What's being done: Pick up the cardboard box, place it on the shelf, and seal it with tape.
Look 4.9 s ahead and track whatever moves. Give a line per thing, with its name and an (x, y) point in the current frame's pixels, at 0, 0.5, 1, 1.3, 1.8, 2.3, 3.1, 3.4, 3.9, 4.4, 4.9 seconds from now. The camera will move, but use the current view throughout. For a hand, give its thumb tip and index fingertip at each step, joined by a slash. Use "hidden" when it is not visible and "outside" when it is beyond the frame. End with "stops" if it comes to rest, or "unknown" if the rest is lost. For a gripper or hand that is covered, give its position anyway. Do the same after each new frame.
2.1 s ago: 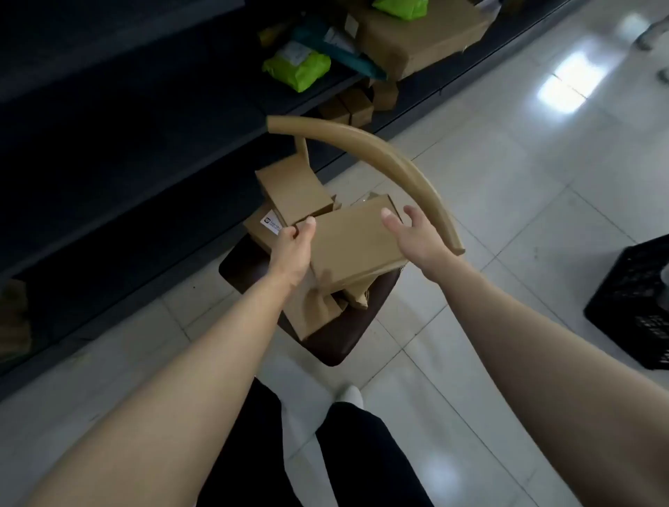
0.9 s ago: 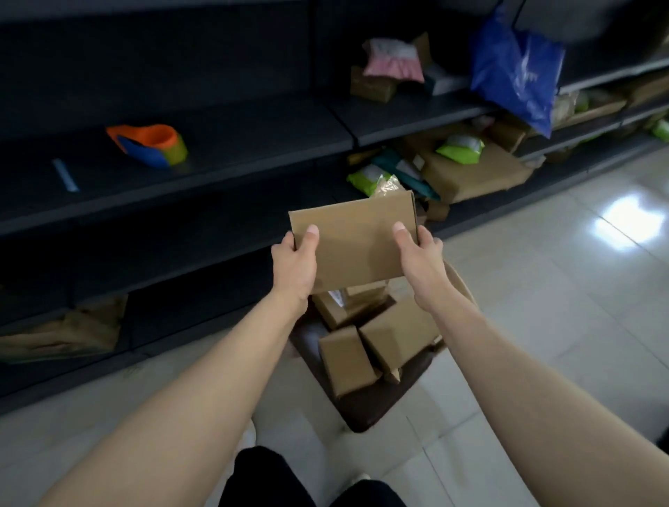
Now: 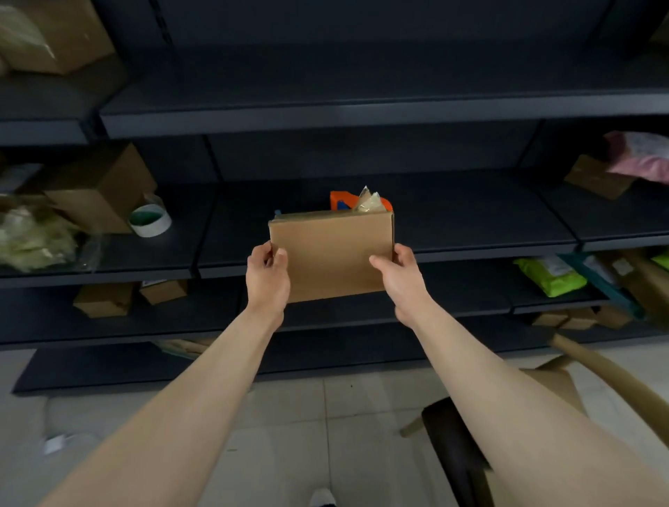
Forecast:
brown cardboard box with white label: (332, 255) (349, 232) (353, 214) (345, 208) (340, 202) (335, 197) (335, 197) (334, 197) (338, 196) stops
orange and blue tape dispenser: (353, 204) (353, 204) (353, 204) (353, 204) (353, 204) (353, 204) (353, 204) (353, 204) (378, 191) (393, 206) (405, 185)
left hand: (280, 250)/(277, 244) (298, 229)/(294, 219) (303, 214)/(298, 205) (319, 194)/(296, 194) (328, 199)/(316, 190) (326, 200)/(324, 187) (335, 205)/(326, 190) (337, 205)/(326, 191) (338, 204)/(331, 188) (335, 207)/(345, 196) (357, 198)/(353, 202)
right hand: (371, 254)/(392, 242) (387, 238)/(398, 227) (391, 237)/(397, 229) (392, 220)/(398, 215) (379, 194)/(378, 203) (361, 199)/(362, 201) (352, 206)/(360, 201) (348, 205)/(357, 199) (380, 199)/(380, 197) (383, 220)/(391, 224) (404, 191)/(404, 191)

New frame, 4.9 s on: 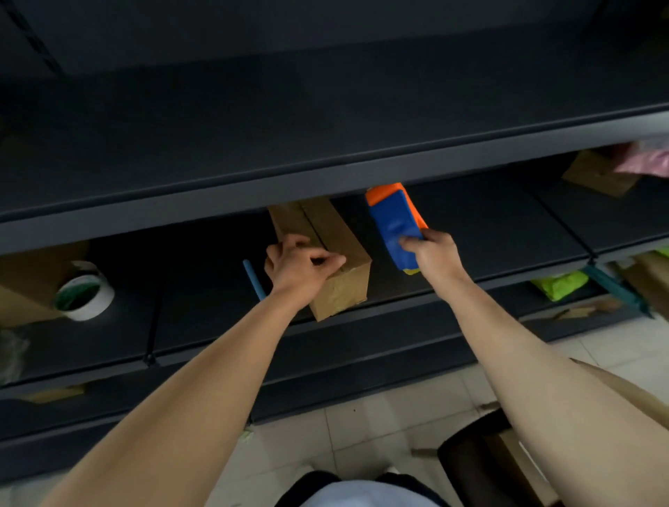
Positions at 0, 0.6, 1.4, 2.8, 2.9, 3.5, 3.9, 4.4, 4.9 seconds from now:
orange and blue tape dispenser: (398, 227) (393, 275) (386, 293) (380, 336) (378, 334) (369, 334) (380, 351) (364, 337) (366, 340)
left hand: (343, 256)/(338, 259) (327, 237)/(327, 240) (348, 244)/(353, 248) (329, 232)/(313, 199) (325, 227)/(313, 211) (337, 251)/(336, 227) (341, 252)/(336, 226) (346, 266)/(340, 231) (344, 270)/(341, 230)
right hand: (400, 239)/(399, 238) (411, 269)/(404, 289) (402, 284)/(395, 300) (385, 321)/(393, 352) (382, 320)/(390, 351) (370, 330)/(377, 362) (379, 343)/(390, 373) (358, 315)/(370, 341) (360, 317)/(368, 337)

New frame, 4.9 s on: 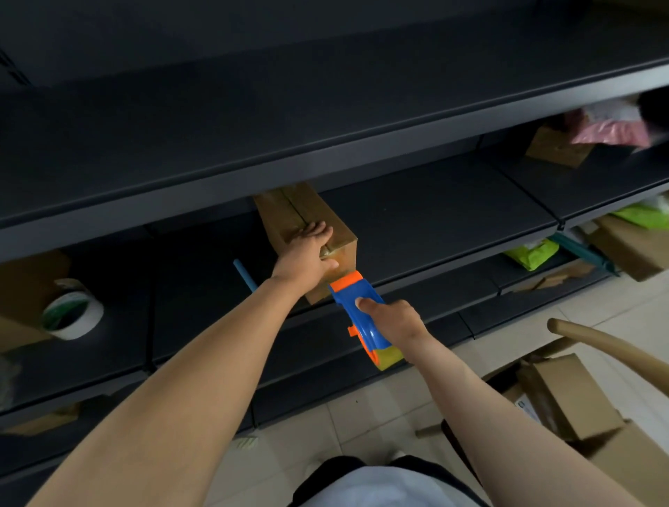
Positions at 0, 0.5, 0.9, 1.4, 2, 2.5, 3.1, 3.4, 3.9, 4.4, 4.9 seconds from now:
brown cardboard box with white label: (307, 240) (310, 242) (333, 241) (324, 252) (315, 258) (315, 258) (321, 256) stops
orange and blue tape dispenser: (365, 319) (384, 323) (414, 297) (397, 260) (376, 255) (380, 252) (423, 240) (417, 240) (415, 238) (414, 241) (437, 250)
left hand: (336, 257)/(328, 219) (334, 258)/(332, 220) (313, 243)/(311, 227) (276, 255)/(294, 236) (295, 225)/(301, 222) (327, 231)/(332, 234) (280, 205)/(284, 217) (278, 210)/(277, 215) (274, 217)/(268, 217) (306, 226)/(301, 214) (327, 227)/(280, 209)
right hand: (357, 298)/(366, 316) (382, 301)/(392, 310) (404, 280)/(424, 294) (392, 260)/(400, 268) (375, 258)/(382, 266) (384, 245)/(389, 256) (418, 231)/(429, 245) (408, 224)/(422, 242) (404, 220)/(419, 238) (400, 222)/(419, 237) (428, 240)/(441, 252)

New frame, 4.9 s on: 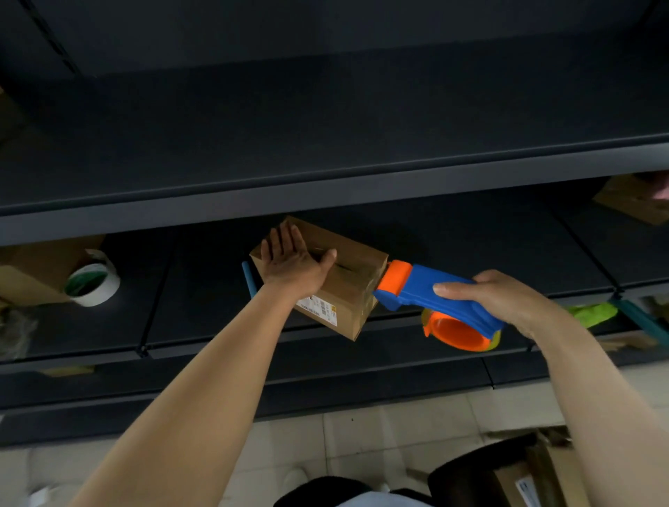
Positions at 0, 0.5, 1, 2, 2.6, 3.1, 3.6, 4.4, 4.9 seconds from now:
brown cardboard box with white label: (322, 277) (324, 277) (323, 276) (338, 274) (337, 269) (332, 267) (335, 265) (330, 276) (305, 267)
orange and blue tape dispenser: (440, 304) (440, 334) (418, 328) (404, 279) (426, 317) (417, 313) (463, 368) (416, 317) (352, 274)
left hand: (332, 250)/(290, 222) (332, 249)/(287, 220) (378, 286)/(336, 241) (345, 220)/(320, 218) (332, 208)/(308, 198) (375, 251)/(344, 212) (377, 249)/(346, 211) (313, 222)/(302, 217) (291, 250)/(294, 234)
right hand: (428, 293)/(449, 305) (422, 320)/(444, 338) (400, 307)/(425, 321) (383, 245)/(413, 266) (412, 287)/(429, 313) (403, 284)/(433, 304) (454, 346)/(468, 377) (389, 289)/(421, 303) (323, 246)/(350, 260)

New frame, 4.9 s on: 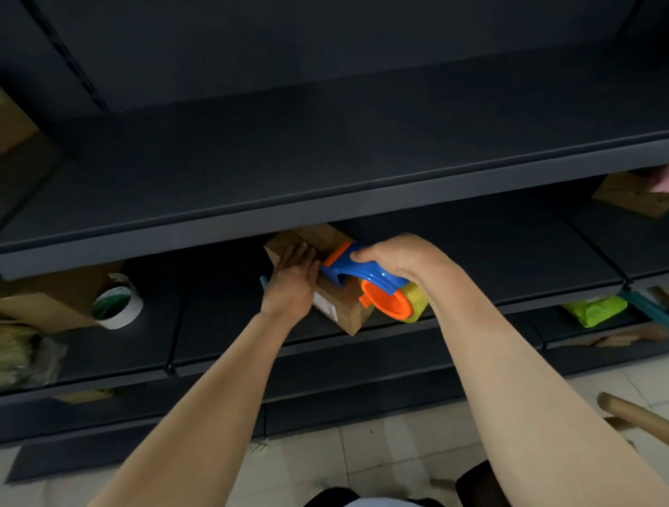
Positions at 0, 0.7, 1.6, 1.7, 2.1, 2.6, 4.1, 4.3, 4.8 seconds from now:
brown cardboard box with white label: (326, 277) (339, 279) (376, 281) (374, 279) (354, 270) (365, 279) (344, 275) stops
orange and blue tape dispenser: (375, 280) (448, 348) (464, 302) (462, 300) (455, 301) (481, 313) (448, 297) (458, 307) (444, 319)
left hand: (313, 261)/(314, 246) (320, 258)/(326, 245) (375, 243)/(364, 235) (372, 238)/(364, 237) (358, 220)/(338, 222) (344, 229)/(335, 240) (376, 248)/(358, 244) (382, 252)/(364, 244) (391, 257)/(353, 223)
right hand: (346, 255)/(372, 266) (427, 327)/(444, 343) (440, 271)/(467, 291) (438, 265)/(465, 285) (440, 272)/(462, 297) (462, 290)/(485, 309) (441, 277)/(452, 298) (458, 292)/(461, 312) (429, 299)/(449, 315)

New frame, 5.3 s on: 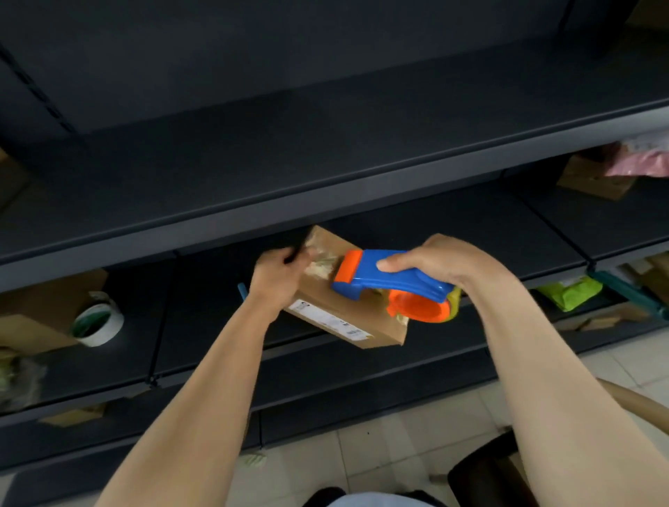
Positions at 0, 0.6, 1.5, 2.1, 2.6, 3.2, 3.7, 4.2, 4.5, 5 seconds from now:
brown cardboard box with white label: (340, 293) (322, 298) (331, 295) (333, 295) (331, 292) (327, 293) (326, 292) (324, 297) (317, 300) (320, 281)
orange and blue tape dispenser: (398, 283) (353, 272) (463, 315) (437, 307) (430, 277) (422, 280) stops
left hand: (314, 244)/(312, 258) (292, 256)/(284, 272) (297, 253)/(291, 271) (296, 256)/(288, 274) (289, 255)/(279, 279) (302, 258)/(272, 269) (284, 253)/(280, 277) (285, 254)/(274, 274) (283, 252)/(266, 269) (261, 237)/(252, 248)
right hand: (376, 264)/(404, 273) (322, 257)/(350, 267) (435, 297)/(472, 318) (408, 302)/(434, 293) (390, 248)/(413, 254) (343, 261)/(371, 260) (351, 260)/(363, 263) (363, 261)/(370, 269) (358, 262)/(361, 276) (365, 262)/(362, 269)

